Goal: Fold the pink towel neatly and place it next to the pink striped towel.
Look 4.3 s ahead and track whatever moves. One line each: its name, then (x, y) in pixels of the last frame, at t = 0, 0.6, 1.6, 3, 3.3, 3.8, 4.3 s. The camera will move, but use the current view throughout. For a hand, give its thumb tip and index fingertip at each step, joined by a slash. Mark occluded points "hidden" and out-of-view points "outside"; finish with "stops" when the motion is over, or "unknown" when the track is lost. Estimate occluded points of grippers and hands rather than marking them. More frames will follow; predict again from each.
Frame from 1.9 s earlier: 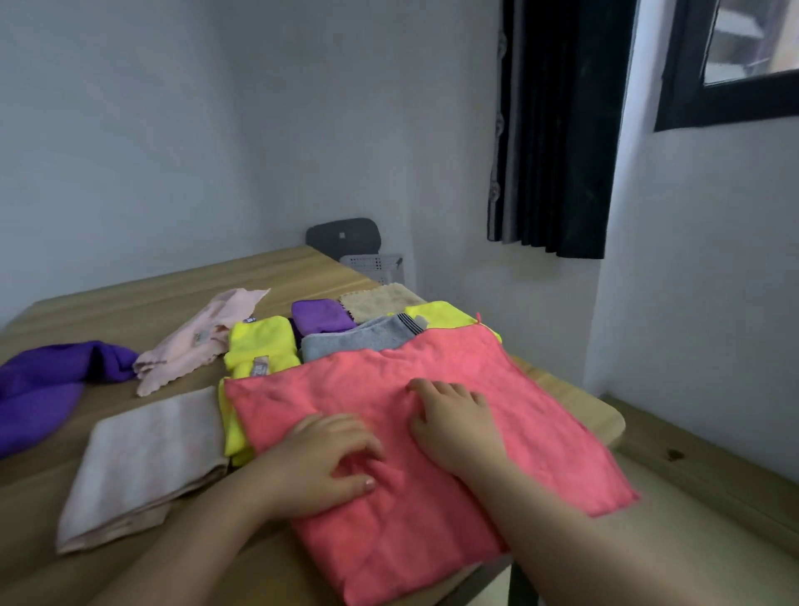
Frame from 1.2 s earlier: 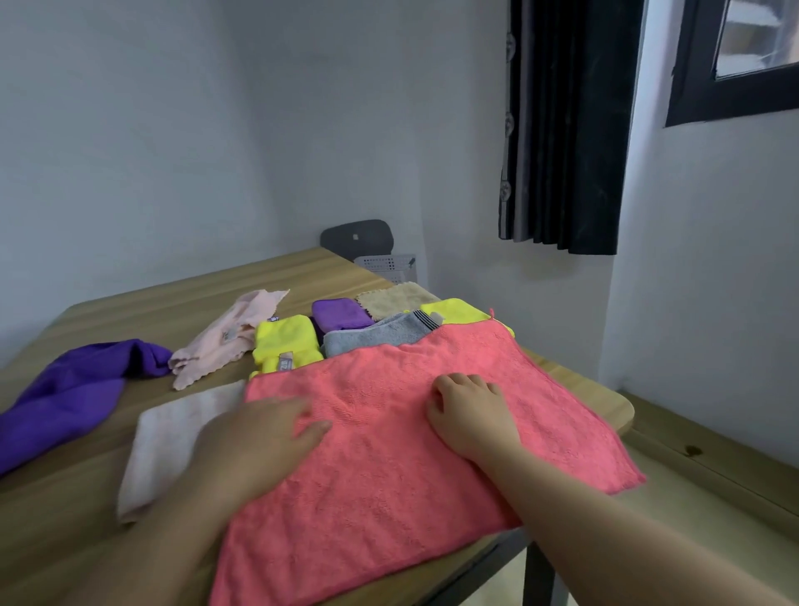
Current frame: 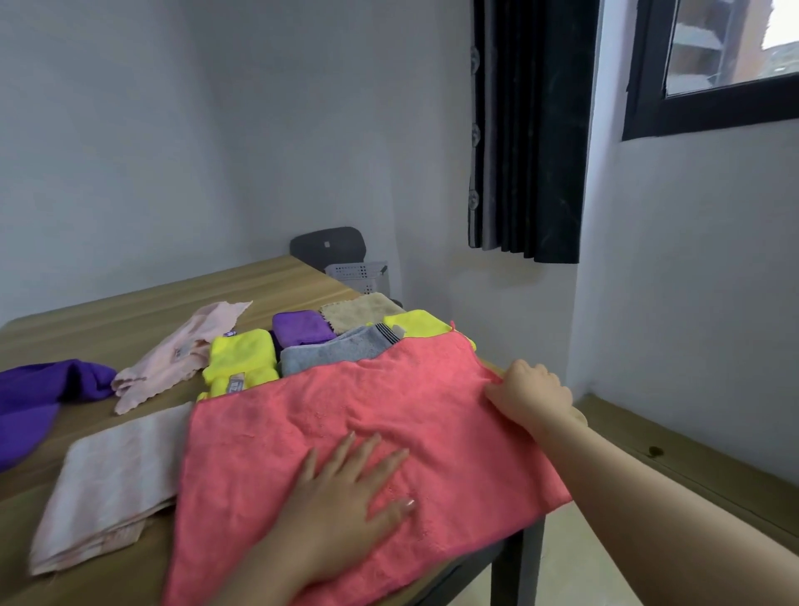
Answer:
coral pink towel: (368, 456) (384, 450) (325, 490) (297, 489) (298, 492) (284, 504) (266, 526)
left hand: (408, 510)/(413, 436) (416, 477)/(409, 401) (214, 444)/(213, 410) (229, 395)/(234, 378) (221, 403)/(212, 402) (208, 561)/(208, 555) outside
right hand: (499, 382)/(513, 379) (497, 356)/(514, 375) (336, 346)/(330, 360) (363, 389)/(356, 385) (361, 390)/(354, 388) (364, 458)/(360, 457) outside

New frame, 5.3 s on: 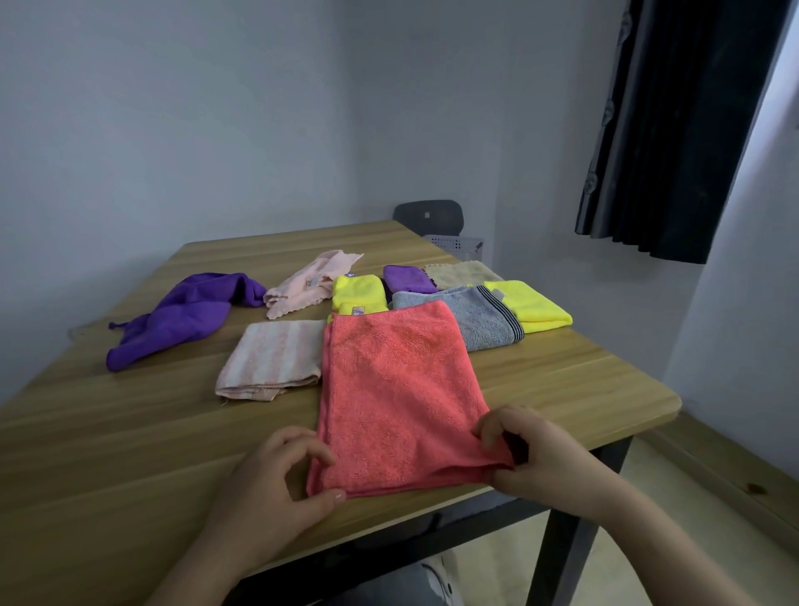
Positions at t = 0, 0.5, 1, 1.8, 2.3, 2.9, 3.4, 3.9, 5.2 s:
coral pink towel: (399, 397) (399, 397) (399, 395) (401, 407) (399, 398) (393, 332) (392, 352) (392, 354) (399, 336)
left hand: (343, 507)/(341, 453) (355, 503)/(355, 468) (324, 462)/(334, 450) (367, 532)/(358, 490) (331, 478)/(375, 454) (335, 307)/(338, 309) (342, 322)/(340, 324) (347, 328)/(332, 316) (363, 306)/(362, 281)
right hand: (485, 482)/(471, 446) (471, 484)/(456, 458) (466, 480)/(474, 461) (489, 462)/(465, 446) (486, 440)/(466, 430) (448, 293)/(448, 301) (442, 313)/(442, 315) (441, 307)/(452, 311) (449, 292)/(445, 270)

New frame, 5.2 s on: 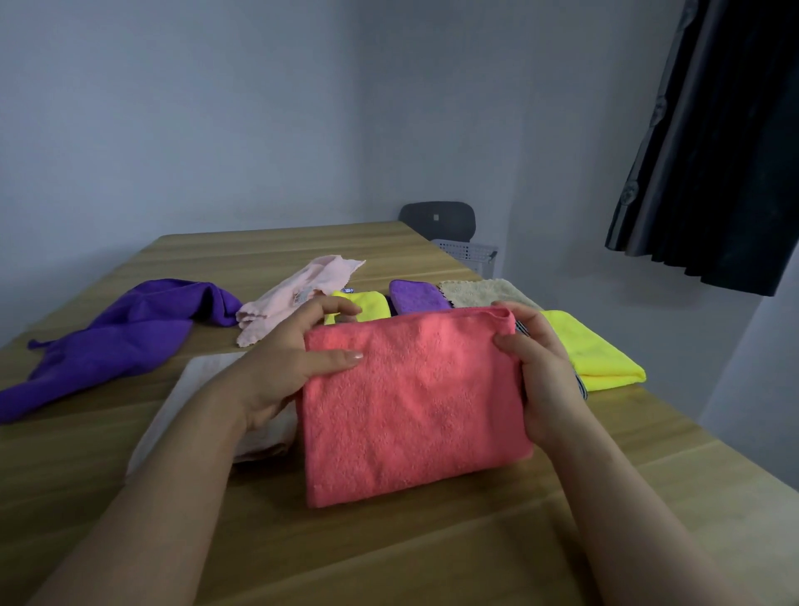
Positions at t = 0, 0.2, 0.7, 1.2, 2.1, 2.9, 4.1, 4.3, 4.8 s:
coral pink towel: (416, 404) (415, 414) (441, 426) (466, 433) (529, 517) (501, 510) (507, 525) (508, 520) (516, 555)
left hand: (363, 356)/(365, 319) (359, 365)/(366, 349) (415, 362)/(415, 317) (500, 489)/(468, 376) (483, 487)/(483, 443) (462, 458)/(483, 461) (513, 483)/(471, 438) (520, 538)/(462, 435) outside/(496, 463)
right hand: (489, 338)/(487, 308) (483, 336)/(475, 310) (513, 351)/(525, 344) (513, 419)/(526, 427) (529, 413)/(524, 412) outside/(450, 520) (519, 494)/(494, 432) (558, 500)/(511, 445) (503, 522)/(509, 491)

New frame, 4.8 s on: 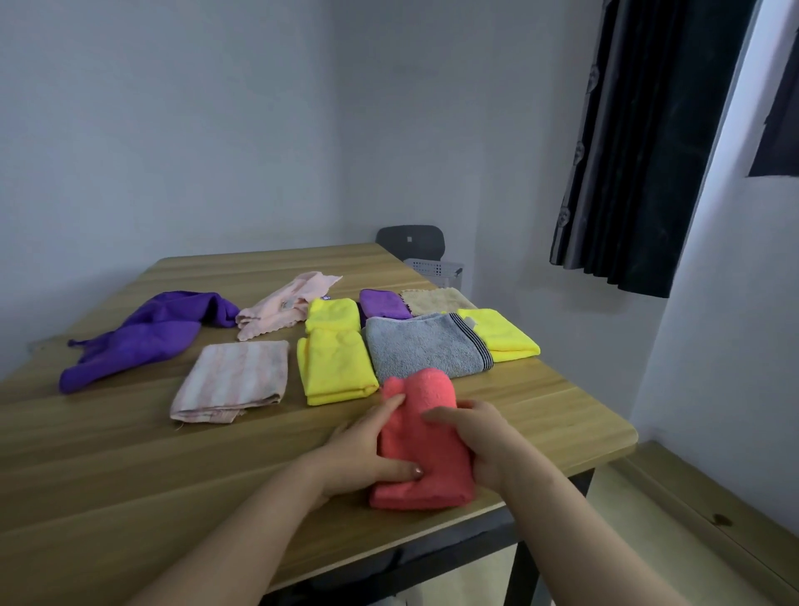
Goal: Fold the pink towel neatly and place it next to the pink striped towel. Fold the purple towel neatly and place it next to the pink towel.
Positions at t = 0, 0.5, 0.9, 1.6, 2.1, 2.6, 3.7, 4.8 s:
coral pink towel: (422, 441) (358, 370) (284, 281) (280, 313) (284, 322) stops
large purple towel: (147, 334) (147, 334) (147, 334) (147, 334) (147, 334) (147, 334) (144, 330) (281, 284)
pink and white striped towel: (235, 379) (235, 379) (235, 379) (235, 379) (235, 379) (253, 392) (253, 368) (253, 368)
left hand: (437, 477)/(414, 391) (345, 359)/(351, 335) (266, 278)/(266, 259) (303, 324)/(306, 317) (269, 335)/(265, 311) (283, 372)/(280, 349) (186, 350)/(146, 318) (307, 261)/(313, 262)
right hand: (415, 423)/(426, 415) (380, 348)/(376, 339) (362, 294)/(357, 285) (337, 313)/(329, 312) (335, 317)/(328, 315) (322, 337)/(319, 337) (306, 346)/(301, 337) (385, 344)/(390, 325)

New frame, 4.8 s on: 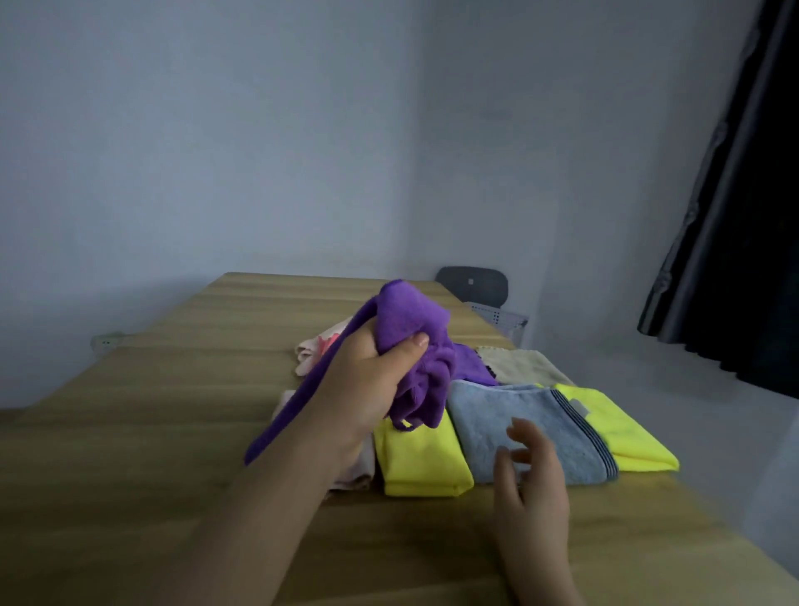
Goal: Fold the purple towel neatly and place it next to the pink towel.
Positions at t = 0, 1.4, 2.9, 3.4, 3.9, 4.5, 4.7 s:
large purple towel: (393, 360) (481, 565) outside (486, 557) (441, 527) stops
left hand: (425, 329)/(435, 333) (471, 524)/(461, 434) (448, 549)/(431, 541) (401, 387)/(402, 383) (459, 487)/(437, 435) stops
right hand: (496, 444)/(504, 417) (544, 534)/(525, 539) (566, 533)/(594, 531) (589, 465)/(599, 441) (585, 486)/(571, 477) (568, 472)/(594, 492) (581, 461)/(570, 458)

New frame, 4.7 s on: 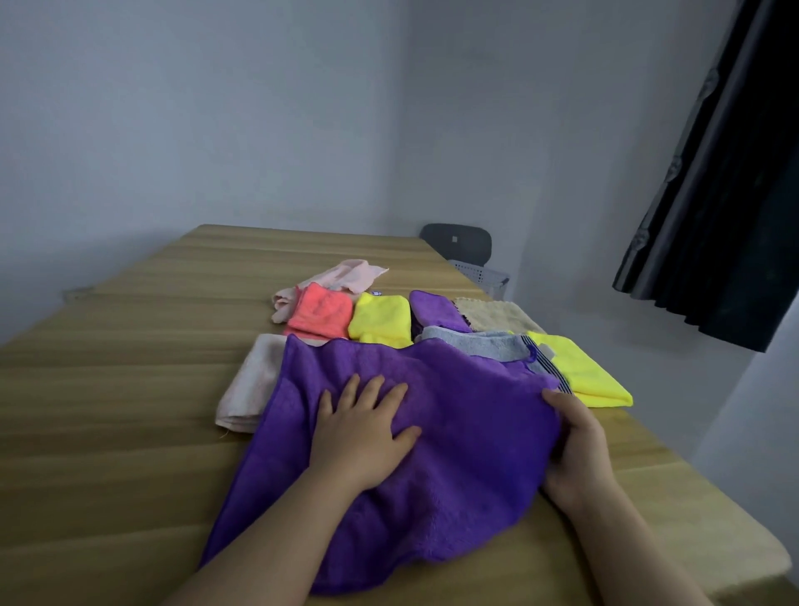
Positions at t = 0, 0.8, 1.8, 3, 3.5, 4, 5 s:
large purple towel: (402, 450) (429, 453) (417, 466) (437, 458) (439, 445) (439, 441) (430, 426)
left hand: (418, 418)/(405, 371) (417, 415)/(402, 374) (419, 416)/(406, 370) (405, 490)/(401, 465) (335, 531)/(369, 496) (313, 546)/(326, 504) (287, 389)/(302, 386)
right hand: (529, 386)/(520, 384) (589, 374)/(596, 305) (511, 373)/(518, 382) (446, 594)/(440, 521) (459, 507)/(466, 496) (465, 492)/(462, 475) (577, 455)/(557, 449)

